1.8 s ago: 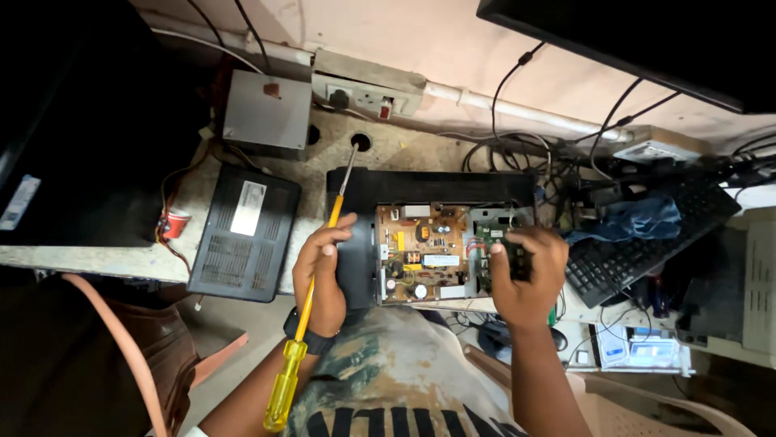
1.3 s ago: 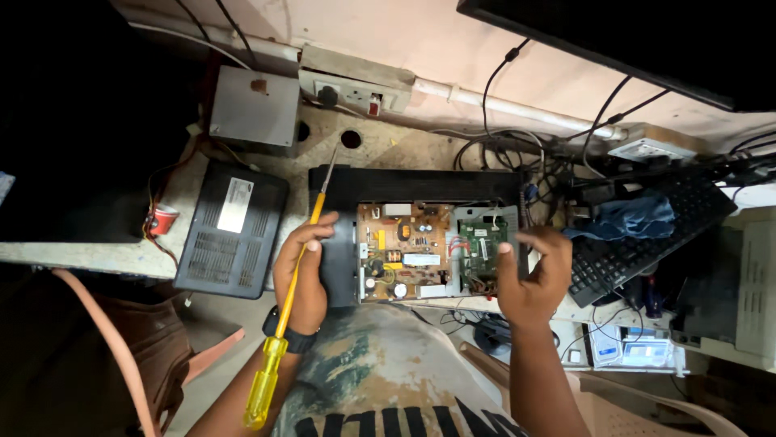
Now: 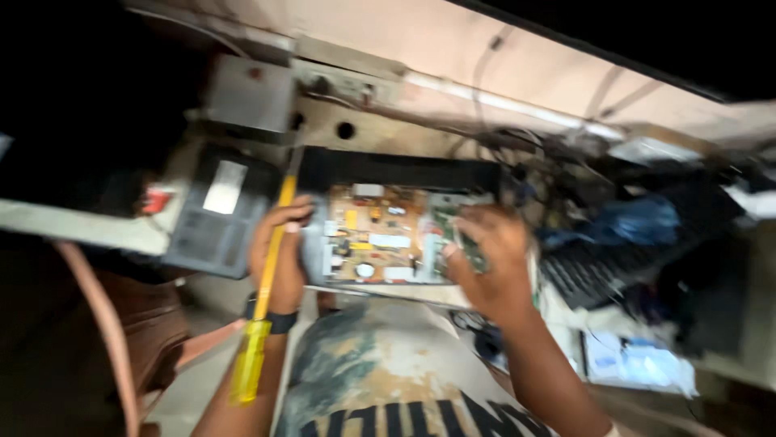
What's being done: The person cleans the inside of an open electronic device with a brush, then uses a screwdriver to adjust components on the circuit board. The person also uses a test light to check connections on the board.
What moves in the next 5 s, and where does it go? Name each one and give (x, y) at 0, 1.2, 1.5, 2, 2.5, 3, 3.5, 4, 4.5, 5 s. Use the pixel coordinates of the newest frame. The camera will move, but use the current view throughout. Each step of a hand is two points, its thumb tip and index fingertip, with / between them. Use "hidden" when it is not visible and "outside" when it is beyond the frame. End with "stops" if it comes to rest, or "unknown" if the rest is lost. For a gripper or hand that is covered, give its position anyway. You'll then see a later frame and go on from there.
long yellow screwdriver: (269, 269) (253, 255) (305, 240) (388, 251) (394, 256) (401, 265) (450, 263) (492, 261) (517, 266) (488, 265)
small metal screw: hidden hidden hidden hidden hidden hidden (280, 153) (330, 162) (374, 164) (350, 153)
left hand: (293, 223)/(301, 211) (239, 190)/(217, 164) (230, 243)/(218, 230) (265, 255)/(263, 253) (264, 258)/(261, 253) (224, 208)/(226, 200) (262, 165)/(275, 148) (323, 170)/(327, 150) (367, 176)/(368, 158) (339, 161)/(340, 138)
right hand: (460, 246)/(467, 223) (282, 323)/(267, 288) (314, 277)/(318, 266) (404, 315)/(409, 297) (405, 316)/(412, 296) (433, 329)/(430, 302) (534, 349)/(513, 328) (608, 349)/(578, 335) (628, 342)/(594, 331) (561, 333)/(569, 289)

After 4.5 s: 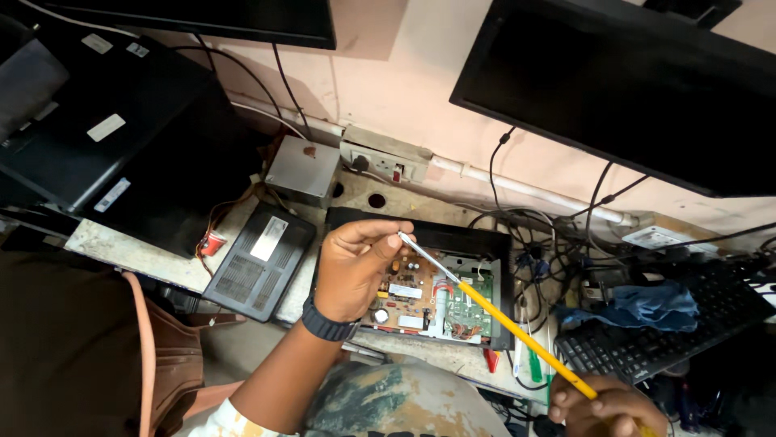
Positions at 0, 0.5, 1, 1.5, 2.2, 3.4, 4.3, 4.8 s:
long yellow screwdriver: (524, 336) (497, 332) (521, 333) (523, 267) (346, 239) (405, 259) (383, 253) (358, 254)
small metal screw: (400, 233) (381, 224) (360, 259) hidden hidden hidden hidden hidden
left hand: (393, 242)/(396, 228) (372, 229)/(375, 211) (358, 268)/(361, 251) (354, 295)/(361, 280) (343, 280)/(350, 271) (338, 283)/(348, 275) (344, 293)/(349, 255) (349, 283)/(360, 249)
right hand: (632, 420)/(599, 406) (566, 406)/(574, 363) (616, 383)/(628, 361) (561, 296)/(568, 261) (372, 244)/(377, 194) (432, 272)/(470, 240) (397, 237)/(458, 232) (373, 262)/(381, 200)

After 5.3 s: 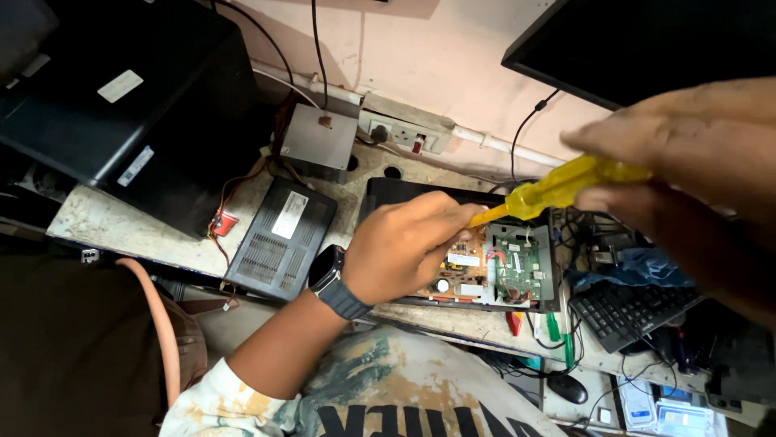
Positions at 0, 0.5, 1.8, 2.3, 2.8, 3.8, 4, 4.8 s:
long yellow screwdriver: (502, 210) (493, 206) (492, 208) (497, 203) (478, 203) (473, 200) (472, 204) (486, 192)
left hand: (454, 236)/(480, 206) (448, 238)/(475, 207) (457, 238)/(467, 205) (460, 236)/(473, 200) (444, 230)/(465, 198) (451, 238)/(465, 197) (450, 233)/(464, 203) (451, 225)/(467, 198)
right hand: (569, 207)/(564, 134) (543, 201)/(581, 119) (543, 173)/(630, 176) (532, 174)/(598, 126) (507, 210)/(535, 133) (481, 174)/(566, 162) (474, 189)/(542, 160) (508, 184)/(573, 124)

